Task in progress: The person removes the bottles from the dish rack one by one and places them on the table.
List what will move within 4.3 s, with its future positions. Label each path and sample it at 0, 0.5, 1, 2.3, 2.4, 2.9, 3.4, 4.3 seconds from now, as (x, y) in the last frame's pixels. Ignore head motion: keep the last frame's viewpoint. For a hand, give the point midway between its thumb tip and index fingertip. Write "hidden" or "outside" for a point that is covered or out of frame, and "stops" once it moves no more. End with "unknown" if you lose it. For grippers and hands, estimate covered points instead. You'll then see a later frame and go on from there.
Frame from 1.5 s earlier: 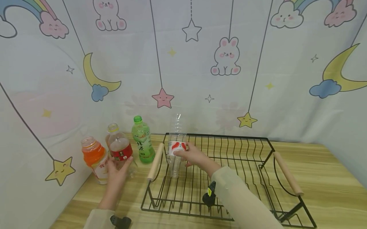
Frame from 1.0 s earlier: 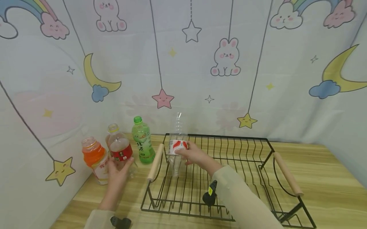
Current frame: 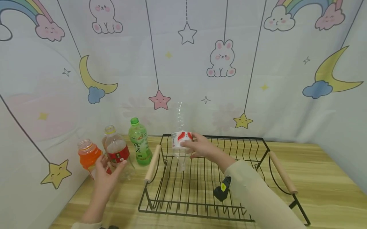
clear water bottle with red and white label: (182, 137) (188, 137) (193, 140) (201, 153) (202, 154) (203, 160) (202, 168) (201, 178)
left hand: (111, 156) (113, 152) (126, 147) (170, 151) (172, 153) (183, 161) (187, 164) (190, 172)
right hand: (180, 138) (187, 138) (192, 142) (203, 153) (204, 154) (204, 159) (205, 165) (204, 173)

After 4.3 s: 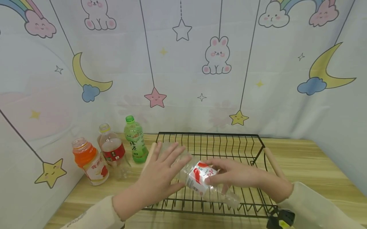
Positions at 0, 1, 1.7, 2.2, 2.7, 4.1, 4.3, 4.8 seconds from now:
clear water bottle with red and white label: (197, 175) (192, 169) (168, 155) (145, 153) (128, 156) (101, 170) (100, 170) (99, 172)
left hand: (186, 170) (182, 166) (155, 155) (137, 157) (125, 161) (103, 172) stops
right hand: (199, 170) (203, 164) (217, 159) (217, 178) (217, 194) (215, 206) stops

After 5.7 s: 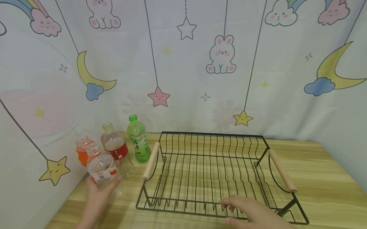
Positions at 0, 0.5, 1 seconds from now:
left hand: (106, 172) (91, 158) (95, 136)

